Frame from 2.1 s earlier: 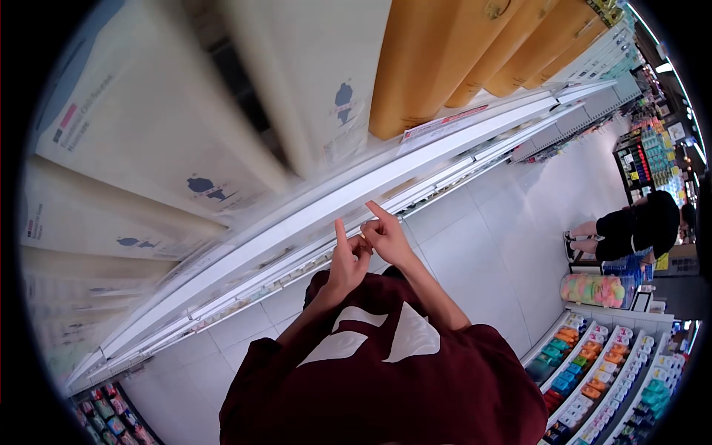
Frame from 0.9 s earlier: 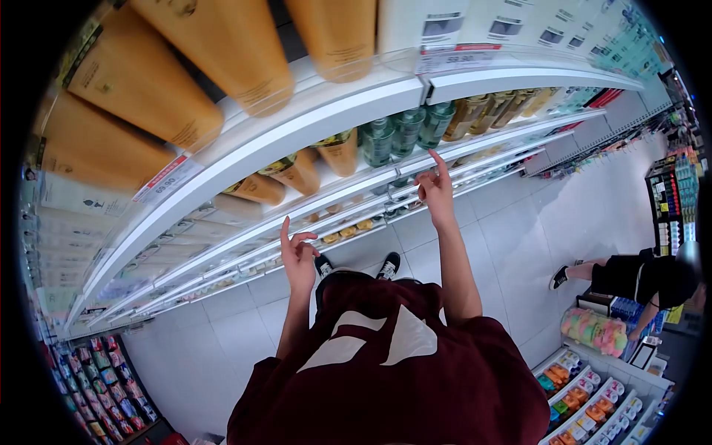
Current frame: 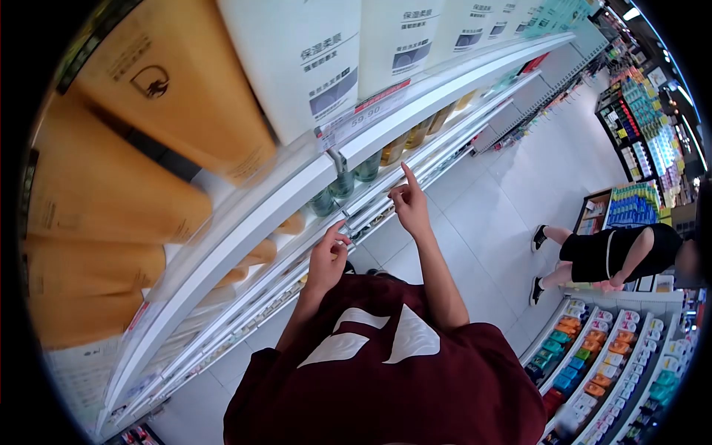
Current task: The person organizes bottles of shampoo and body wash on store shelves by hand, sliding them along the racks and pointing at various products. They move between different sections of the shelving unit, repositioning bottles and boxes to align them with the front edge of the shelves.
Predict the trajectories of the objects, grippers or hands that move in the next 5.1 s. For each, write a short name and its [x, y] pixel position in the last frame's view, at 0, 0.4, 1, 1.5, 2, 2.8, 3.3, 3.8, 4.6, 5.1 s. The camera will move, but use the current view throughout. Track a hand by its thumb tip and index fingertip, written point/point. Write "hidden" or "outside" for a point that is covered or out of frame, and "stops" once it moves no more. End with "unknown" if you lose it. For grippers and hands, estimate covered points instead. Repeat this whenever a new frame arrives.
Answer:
left hand: [343, 243]/[342, 217] [364, 225]/[366, 197] [429, 191]/[428, 170] [446, 177]/[446, 162] [462, 146]/[460, 121] [476, 136]/[465, 108] [495, 127]/[482, 101] [507, 118]/[494, 93] [510, 116]/[496, 92] [489, 129]/[469, 110]
right hand: [393, 191]/[404, 160] [405, 177]/[417, 148] [452, 153]/[457, 125] [466, 134]/[468, 110] [486, 114]/[494, 95] [500, 107]/[499, 90] [520, 94]/[523, 79] [523, 91]/[522, 76] [525, 91]/[524, 75] [508, 106]/[501, 85]

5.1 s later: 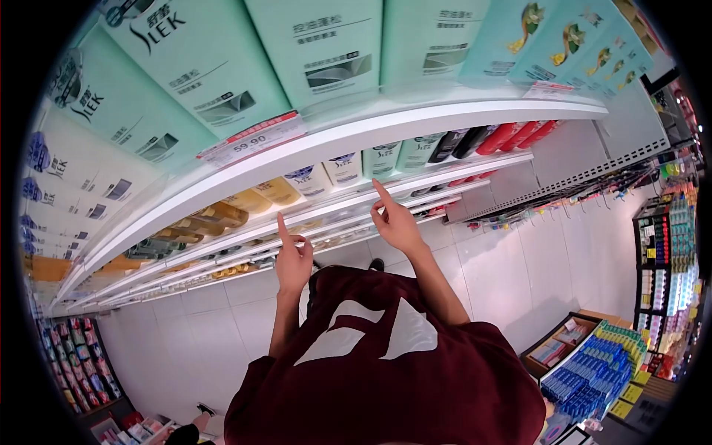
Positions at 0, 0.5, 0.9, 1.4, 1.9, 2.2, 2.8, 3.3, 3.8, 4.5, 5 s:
left hand: [308, 242]/[274, 214] [311, 244]/[281, 213] [312, 245]/[282, 215] [309, 242]/[280, 212] [307, 236]/[278, 209] [307, 235]/[277, 209] [306, 236]/[279, 208] [307, 233]/[278, 207] [305, 236]/[280, 207] [238, 274]/[219, 251] [199, 306]/[185, 290]
right hand: [374, 212]/[376, 178] [377, 212]/[378, 177] [377, 213]/[378, 177] [372, 215]/[378, 176] [366, 214]/[373, 176] [367, 211]/[377, 172] [367, 213]/[377, 175] [368, 213]/[377, 174] [368, 214]/[378, 175] [267, 259]/[260, 223] [222, 265]/[212, 233]

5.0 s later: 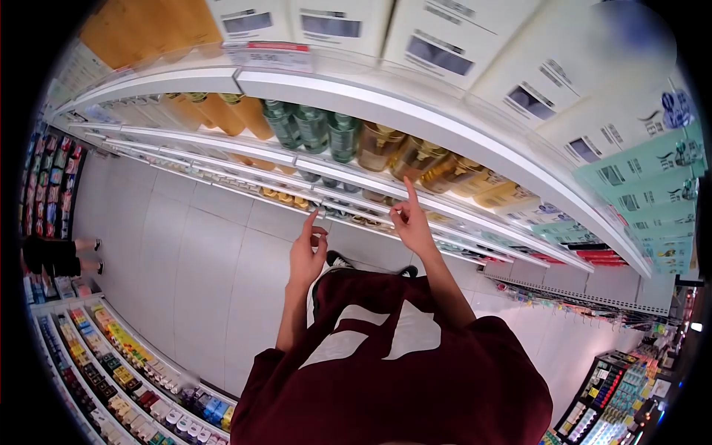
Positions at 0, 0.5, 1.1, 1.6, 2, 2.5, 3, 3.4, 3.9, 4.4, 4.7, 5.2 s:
left hand: [322, 236]/[315, 208] [266, 236]/[259, 211] [237, 245]/[230, 227] [202, 216]/[200, 203] [191, 198]/[190, 186] [169, 224]/[168, 216] [123, 216]/[123, 208] [114, 233]/[115, 226] [102, 203]/[104, 196] [93, 180]/[94, 175] [95, 183]/[96, 179] [82, 176]/[84, 171]
right hand: [390, 213]/[404, 177] [355, 198]/[370, 165] [296, 184]/[305, 146] [276, 174]/[284, 142] [225, 167]/[233, 136] [208, 155]/[222, 125] [150, 151]/[157, 126] [148, 143]/[155, 122] [123, 140]/[129, 119] [110, 138]/[116, 120] [108, 135]/[114, 117] [109, 132]/[113, 116]

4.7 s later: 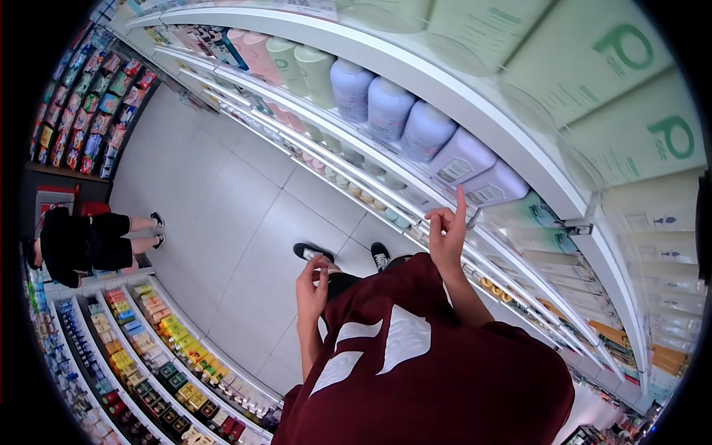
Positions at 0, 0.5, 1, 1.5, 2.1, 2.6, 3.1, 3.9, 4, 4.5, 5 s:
left hand: [324, 267]/[321, 253] [245, 212]/[248, 199] [192, 205]/[195, 194] [171, 181]/[172, 173] [164, 126]/[167, 121] [161, 107]/[166, 102] [140, 103]/[144, 98] [128, 110]/[131, 106] [127, 109]/[130, 106] [123, 93]/[125, 91] [130, 80]/[133, 77]
right hand: [433, 212]/[461, 184] [378, 168]/[405, 142] [266, 134]/[291, 107] [247, 94]/[266, 71] [196, 76]/[209, 54] [195, 69]/[204, 51] [185, 65]/[197, 47] [159, 59]/[166, 43] [158, 58]/[165, 42] [152, 54]/[159, 41] [150, 54]/[157, 41]

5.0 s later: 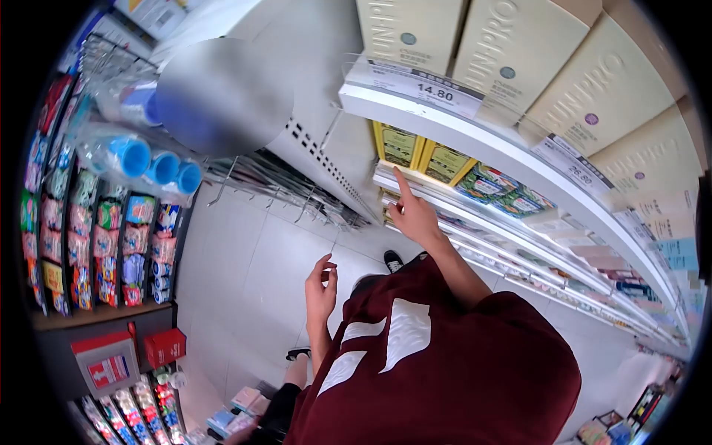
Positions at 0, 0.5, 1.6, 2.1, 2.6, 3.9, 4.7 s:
left hand: [333, 267]/[330, 253] [332, 245]/[336, 232] [434, 267]/[444, 253] [482, 246]/[491, 224] [537, 280]/[551, 264] [522, 295]/[518, 293] [574, 359]/[573, 355]
right hand: [392, 204]/[401, 165] [444, 218]/[472, 192] [549, 273]/[571, 261] [545, 322]/[556, 309] [547, 342]/[554, 334] [575, 363]/[576, 359] [586, 396]/[588, 391]

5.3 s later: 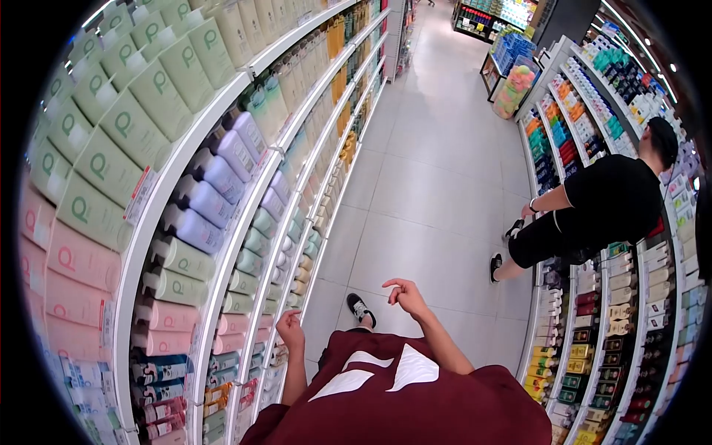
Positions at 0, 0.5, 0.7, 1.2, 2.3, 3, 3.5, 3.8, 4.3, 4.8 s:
left hand: [292, 314]/[299, 310] [314, 252]/[318, 253] [331, 239]/[335, 240] [384, 211]/[390, 211] [389, 179]/[396, 176] [383, 138]/[389, 135] [408, 110]/[412, 107] [420, 105]/[424, 102] [423, 92]/[427, 90] [415, 71]/[418, 69]
right hand: [397, 295]/[383, 284] [419, 248]/[411, 243] [420, 241]/[411, 235] [453, 222]/[443, 217] [452, 196]/[442, 193] [439, 161]/[431, 157] [454, 121]/[447, 119] [457, 113]/[455, 110] [459, 105]/[459, 102] [448, 82]/[448, 80]

